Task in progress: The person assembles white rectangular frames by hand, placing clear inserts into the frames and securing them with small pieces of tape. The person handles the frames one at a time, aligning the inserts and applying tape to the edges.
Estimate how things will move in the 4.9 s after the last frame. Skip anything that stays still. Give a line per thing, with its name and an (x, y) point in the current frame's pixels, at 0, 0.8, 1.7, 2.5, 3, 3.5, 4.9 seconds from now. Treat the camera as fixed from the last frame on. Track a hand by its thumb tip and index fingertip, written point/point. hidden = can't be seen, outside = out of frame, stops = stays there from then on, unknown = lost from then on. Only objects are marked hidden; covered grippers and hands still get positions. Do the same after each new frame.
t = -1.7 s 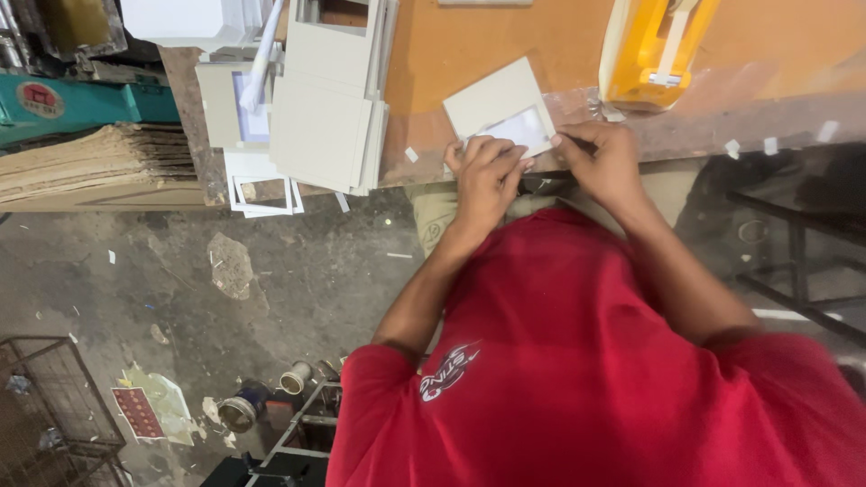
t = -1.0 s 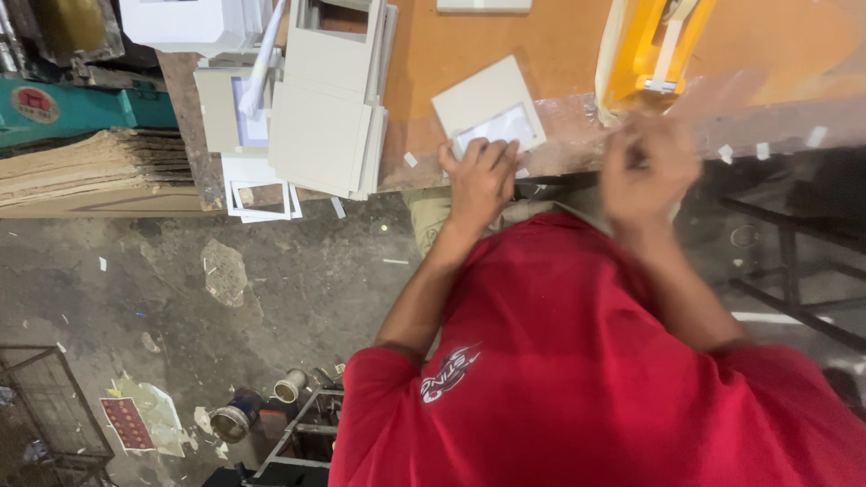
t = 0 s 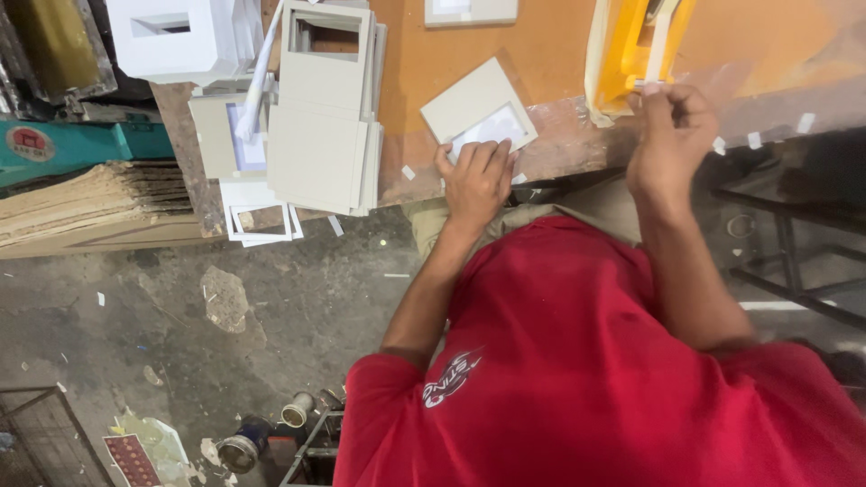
small piece of tape: hidden (709, 80) (725, 59) (751, 2) (788, 6) (730, 68) (562, 91)
small piece of tape: hidden hidden hidden (714, 18) (718, 48) (680, 90) (546, 102)
small piece of tape: hidden hidden hidden hidden hidden (634, 106) (520, 172)
right hand: (653, 87)/(652, 95) (664, 128)/(706, 100) (649, 102)/(717, 70) (648, 86)/(758, 20) (652, 98)/(783, 50) (630, 123)/(738, 83) (528, 171)/(575, 93)

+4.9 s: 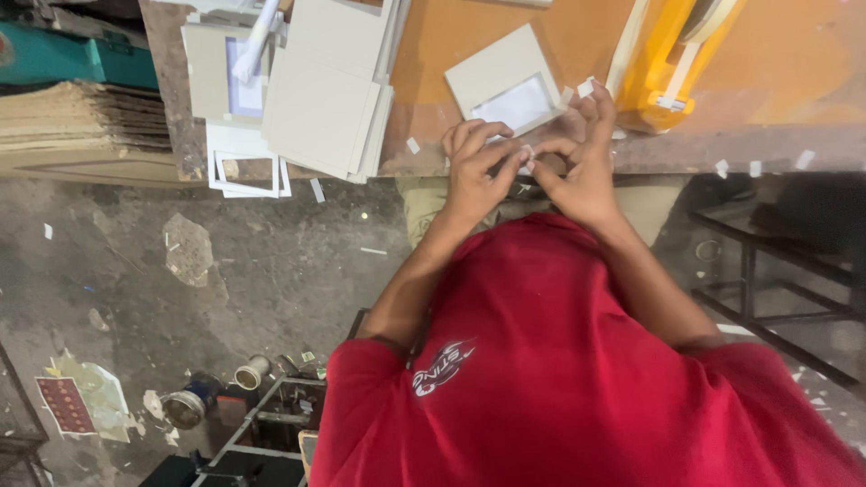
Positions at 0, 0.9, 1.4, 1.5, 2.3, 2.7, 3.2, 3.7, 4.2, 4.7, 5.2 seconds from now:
white cardboard window frame: (505, 82) (505, 82) (506, 80) (503, 77) (498, 75) (495, 85) (503, 90) (505, 90) (509, 98) (502, 98) (493, 108)
small piece of tape: (586, 88) (597, 91) (611, 91) (610, 79) (600, 56) (589, 60) (587, 65) (589, 72) (591, 76) (592, 67) (611, 72)
small piece of tape: (567, 96) (572, 124) (576, 107) (574, 102) (572, 91) (569, 92) (577, 94) (575, 98) (577, 102) (579, 99) (565, 94)
small piece of tape: (528, 162) (532, 159) (525, 129) (523, 124) (523, 123) hidden hidden hidden hidden hidden hidden
left hand: (521, 154)/(521, 144) (529, 160)/(526, 153) (512, 143)/(513, 128) (513, 139)/(515, 126) (515, 131)/(516, 123) (512, 128)/(516, 116) (514, 134)/(520, 134) (521, 139)/(523, 118) (510, 155)/(504, 57) (517, 154)/(491, 60) (517, 160)/(453, 75)
right hand: (534, 163)/(599, 92) (541, 161)/(606, 95) (536, 137)/(617, 84) (534, 135)/(615, 81) (531, 123)/(612, 63) (532, 131)/(604, 69) (538, 136)/(604, 70) (535, 142)/(604, 77) (533, 142)/(607, 81) (537, 136)/(610, 75) (531, 144)/(619, 80)

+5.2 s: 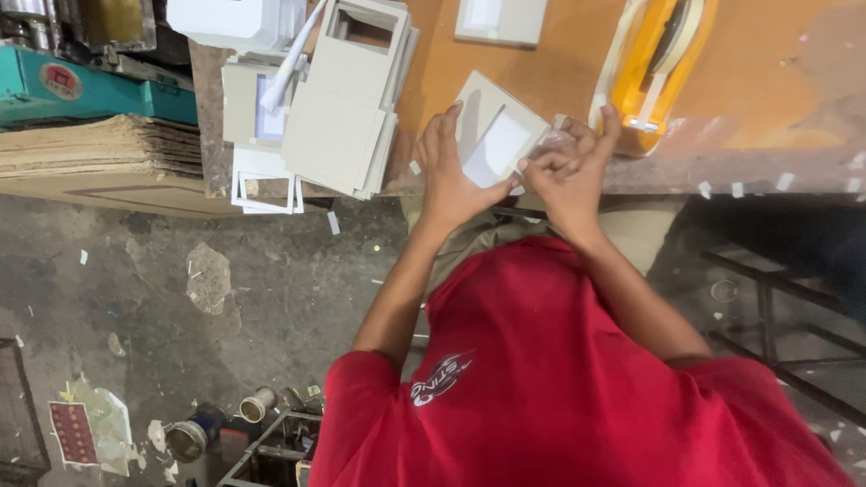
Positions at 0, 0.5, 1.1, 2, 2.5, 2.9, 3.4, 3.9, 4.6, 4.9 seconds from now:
white cardboard window frame: (492, 130) (495, 134) (480, 147) (504, 149) (456, 130) (453, 117) stops
small piece of tape: (599, 103) (613, 103) (633, 120) (608, 95) (565, 125) (551, 112) (544, 106) (557, 70) (547, 101) (552, 90)
small piece of tape: (559, 122) (551, 126) (561, 127) (575, 127) (546, 153) (520, 173) (515, 171) (512, 157) (508, 140) (514, 136)
left hand: (516, 179)/(458, 103) (516, 190)/(452, 112) (515, 202)/(423, 145) (505, 215)/(471, 113) (449, 158)/(457, 122) (511, 171)/(511, 162) (509, 172)/(505, 166) (485, 167)/(466, 143) (488, 159)/(464, 137) (471, 152)/(427, 102)
right hand: (530, 167)/(606, 109) (528, 176)/(617, 112) (530, 198)/(635, 122) (557, 153)/(610, 98) (545, 163)/(565, 127) (526, 175)/(559, 114) (523, 174)/(557, 109) (518, 150)/(570, 80) (524, 142)/(551, 99) (523, 140)/(555, 96)

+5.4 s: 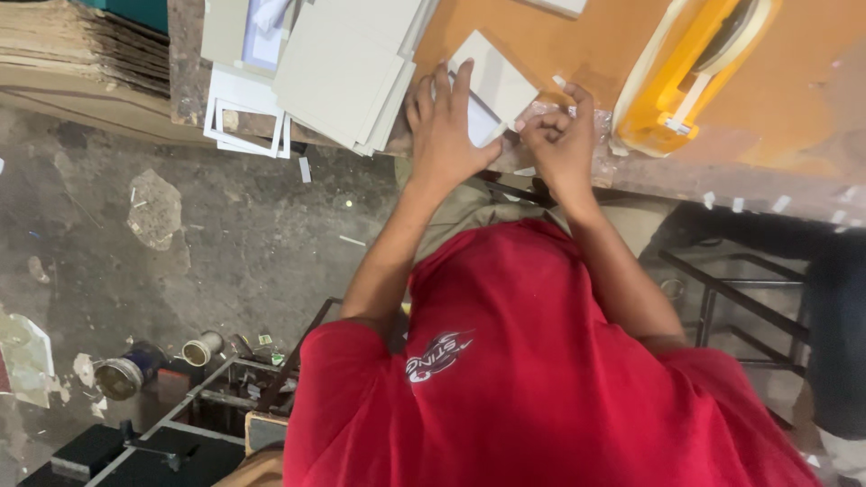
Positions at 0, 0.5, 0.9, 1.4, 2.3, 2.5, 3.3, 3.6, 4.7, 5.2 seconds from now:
white cardboard window frame: (480, 88) (481, 88) (481, 87) (470, 80) (467, 77) (467, 77) (466, 76) (468, 76) (473, 74) (476, 74)
small piece of tape: (560, 81) (561, 85) (568, 86) (571, 84) (551, 72) stops
small piece of tape: (510, 122) (512, 126) hidden hidden (493, 103) (492, 102) hidden hidden (500, 104) (501, 105)
left hand: (497, 141)/(465, 63) (517, 133)/(467, 64) (509, 130)/(475, 79) (492, 131)/(485, 124) (495, 123)/(486, 119) (494, 123)/(486, 119) (494, 124)/(493, 101) (498, 124)/(473, 71) (495, 121)/(458, 44) (500, 123)/(459, 59)
right hand: (526, 125)/(562, 89) (523, 126)/(563, 91) (529, 126)/(569, 91) (534, 122)/(572, 88) (507, 108)/(552, 79) (506, 109)/(551, 79) (506, 105)/(552, 78) (508, 108)/(549, 80) (514, 110)/(548, 79) (515, 111)/(551, 77)

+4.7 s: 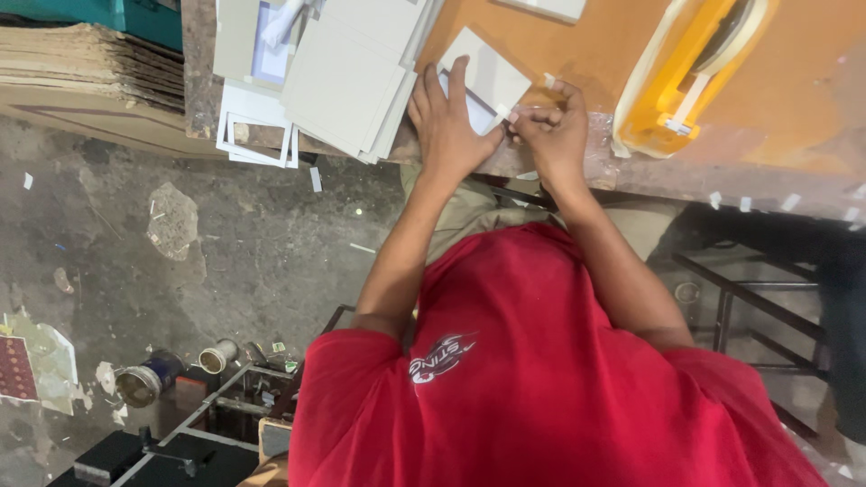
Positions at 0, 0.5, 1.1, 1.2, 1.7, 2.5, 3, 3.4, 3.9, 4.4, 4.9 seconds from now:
white cardboard window frame: (475, 84) (478, 83) (511, 91) (524, 93) (563, 146) (537, 100) (523, 119) (519, 123) (525, 127) (540, 154) (571, 186)
small piece of tape: (549, 81) (550, 79) (598, 86) (601, 86) (630, 77) (663, 133) (560, 163) (557, 172) (553, 170) (566, 209) (584, 237)
small piece of tape: (502, 111) (503, 112) (535, 128) (544, 135) (564, 202) (474, 106) (475, 114) (477, 114) (485, 127) (482, 133) (517, 158)
left hand: (499, 128)/(460, 55) (503, 130)/(461, 69) (539, 148)/(481, 74) (540, 154)/(486, 75) (551, 222)/(528, 116) (504, 127)/(483, 79) (495, 145)/(490, 91) (494, 144)/(491, 89) (503, 156)/(498, 100) (500, 168)/(507, 114) (523, 185)/(537, 144)
right hand: (516, 116)/(548, 85) (517, 118)/(551, 82) (565, 132)/(588, 91) (554, 137)/(590, 85) (600, 134)/(615, 80) (650, 137)/(661, 123) (573, 169)/(653, 96) (565, 171)/(641, 101) (557, 169)/(600, 105) (573, 208)/(568, 185) (556, 173)/(582, 135)

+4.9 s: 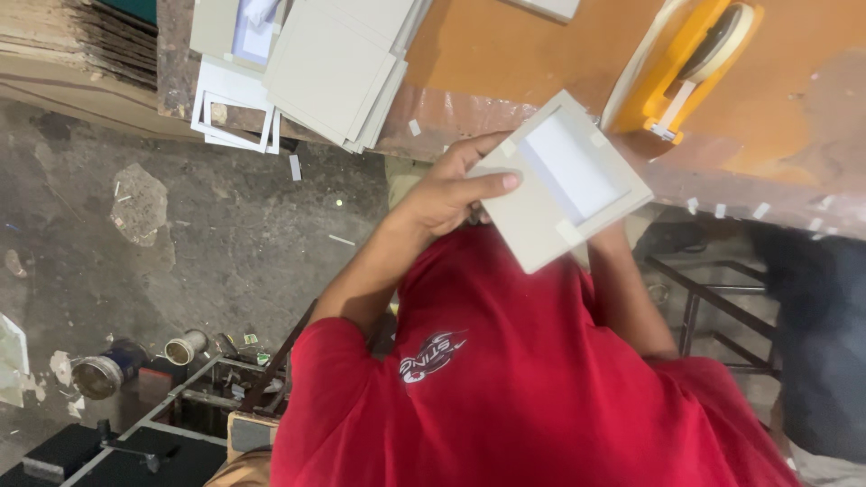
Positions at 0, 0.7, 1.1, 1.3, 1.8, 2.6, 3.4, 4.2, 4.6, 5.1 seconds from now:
white cardboard window frame: (560, 181) (514, 116) (496, 100) stops
small piece of tape: hidden hidden hidden hidden hidden hidden (726, 180) (737, 163) (718, 172) (783, 129)
small piece of tape: hidden hidden hidden hidden hidden hidden hidden hidden (688, 162) (729, 127)
left hand: (513, 176)/(529, 138) (490, 118)/(467, 70) (504, 155)/(509, 140) (506, 154)/(508, 145) (498, 154)/(509, 131) (509, 152)/(513, 134) stops
right hand: (546, 169)/(574, 132) (559, 136)/(571, 119) (539, 146)/(546, 136) (535, 149)/(545, 135) (568, 156)/(575, 148) (681, 141)/(670, 150) (661, 186)/(726, 181) (659, 165)/(725, 169) (631, 188)/(693, 171) (660, 168)/(779, 145)

